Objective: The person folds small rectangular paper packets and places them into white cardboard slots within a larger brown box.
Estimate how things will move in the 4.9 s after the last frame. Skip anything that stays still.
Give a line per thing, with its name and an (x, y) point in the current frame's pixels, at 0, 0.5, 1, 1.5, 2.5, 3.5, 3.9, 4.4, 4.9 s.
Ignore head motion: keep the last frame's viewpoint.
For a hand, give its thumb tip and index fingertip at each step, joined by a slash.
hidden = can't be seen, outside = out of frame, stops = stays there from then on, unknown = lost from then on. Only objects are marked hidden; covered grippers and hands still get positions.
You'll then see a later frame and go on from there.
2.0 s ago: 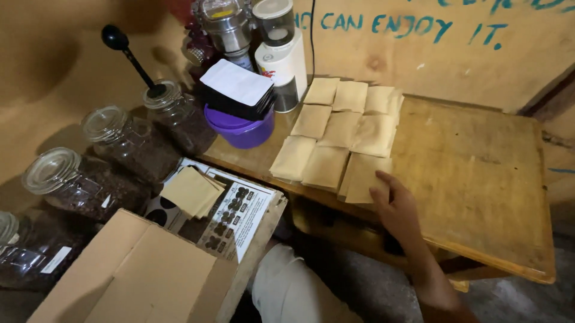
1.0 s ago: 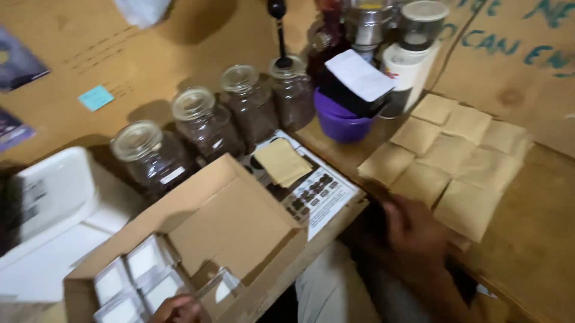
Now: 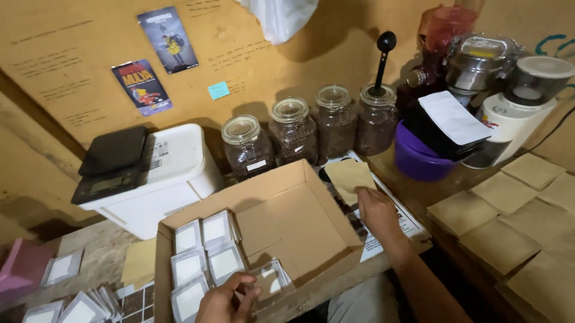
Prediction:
tan kraft paper pouch: (350, 179) (348, 180) (371, 181) (328, 230) (225, 258) (233, 284) (236, 283) (197, 300) (219, 285)
left hand: (256, 289)/(253, 284) (258, 293)/(256, 285) (258, 289)/(254, 283) (267, 273)/(262, 257) (228, 269)/(228, 280) (231, 288)/(238, 291) (232, 288)/(234, 299) (226, 302)/(230, 309) (207, 301)/(205, 277)
right hand: (362, 195)/(357, 193) (360, 207)/(347, 198) (389, 189)/(390, 189) (357, 219)/(361, 220) (236, 280)/(231, 263) (242, 290)/(237, 281) (248, 287)/(242, 276) (240, 304)/(240, 304) (250, 297)/(249, 303)

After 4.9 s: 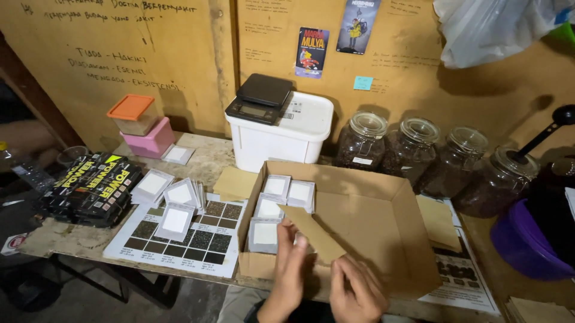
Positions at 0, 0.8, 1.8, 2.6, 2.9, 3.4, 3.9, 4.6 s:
tan kraft paper pouch: (313, 233) (278, 246) (282, 206) (291, 209) (292, 209) (296, 209) (296, 208) (300, 211)
white drip coffee sachet: (328, 259) (328, 259) (327, 257) (340, 232) (319, 225) (319, 225) (318, 224) (314, 227)
left hand: (304, 239)/(304, 221) (271, 240)/(268, 198) (250, 195)/(261, 193) (266, 194)/(281, 194) (273, 195)/(279, 195) (279, 197)/(274, 187) (280, 196)/(272, 185) (280, 196)/(286, 192)
right hand: (341, 257)/(336, 261) (287, 286)/(284, 271) (330, 266)/(327, 249) (338, 232)/(335, 227) (329, 229)/(321, 219) (337, 233)/(322, 216) (325, 230)/(323, 222) (321, 227)/(318, 221)

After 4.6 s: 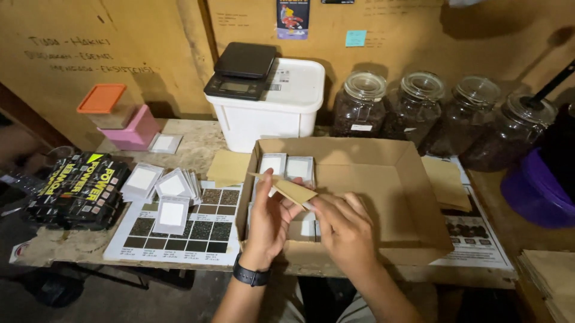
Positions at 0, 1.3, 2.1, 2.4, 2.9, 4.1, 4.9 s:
tan kraft paper pouch: (292, 191) (333, 204) (323, 194) (322, 201) (328, 208) (324, 226) (326, 233)
left hand: (269, 178)/(276, 171) (337, 234)/(337, 204) (332, 213)/(333, 197) (321, 198)/(331, 197) (326, 203)/(335, 207) (320, 203)/(327, 207) (329, 216)/(331, 204)
right hand: (315, 207)/(311, 201) (341, 210)/(342, 204) (333, 208)/(321, 202) (324, 219)/(313, 210) (328, 225)/(316, 220) (327, 241)/(327, 250) (331, 229)/(325, 243)

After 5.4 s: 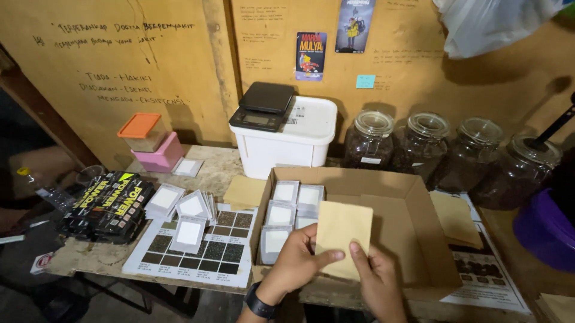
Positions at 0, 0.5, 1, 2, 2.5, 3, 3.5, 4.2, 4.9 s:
tan kraft paper pouch: (343, 239) (343, 233) (342, 228) outside outside outside outside outside outside
right hand: (352, 246)/(342, 252) (355, 247)/(344, 252) (353, 246)/(342, 262) outside outside outside outside outside outside

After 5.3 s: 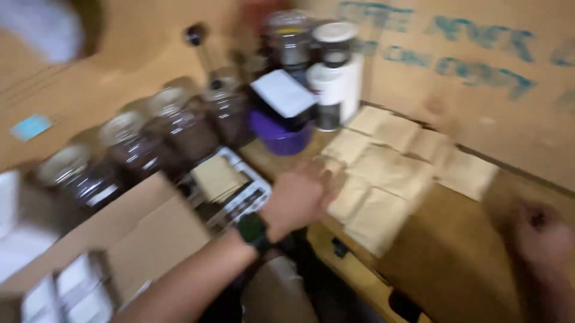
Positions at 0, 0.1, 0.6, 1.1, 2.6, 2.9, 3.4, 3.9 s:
tan kraft paper pouch: (217, 178) (217, 178) (217, 178) (217, 178) (128, 261) (116, 259) (87, 289) (99, 288)
left hand: (334, 194)/(330, 181) (270, 197)/(263, 186) (93, 316)/(89, 302) (84, 311)/(83, 289) (31, 310)/(41, 322) (28, 313)/outside (32, 322)/(39, 322) (46, 321)/outside
right hand: (531, 205)/(527, 205) (545, 205)/(539, 198) unknown

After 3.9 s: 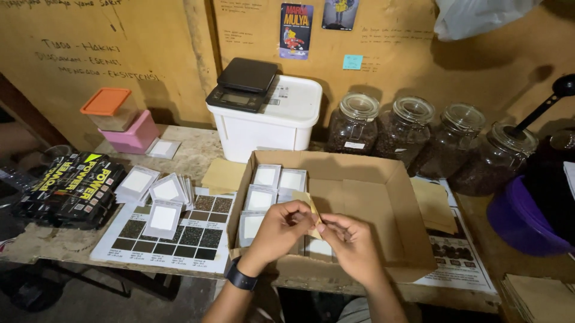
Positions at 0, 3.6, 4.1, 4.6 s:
tan kraft paper pouch: (308, 207) (300, 213) (299, 215) (302, 206)
right hand: (319, 229)/(317, 215) (335, 230)/(331, 223) (332, 230)/(330, 225) (337, 226)/(334, 224)

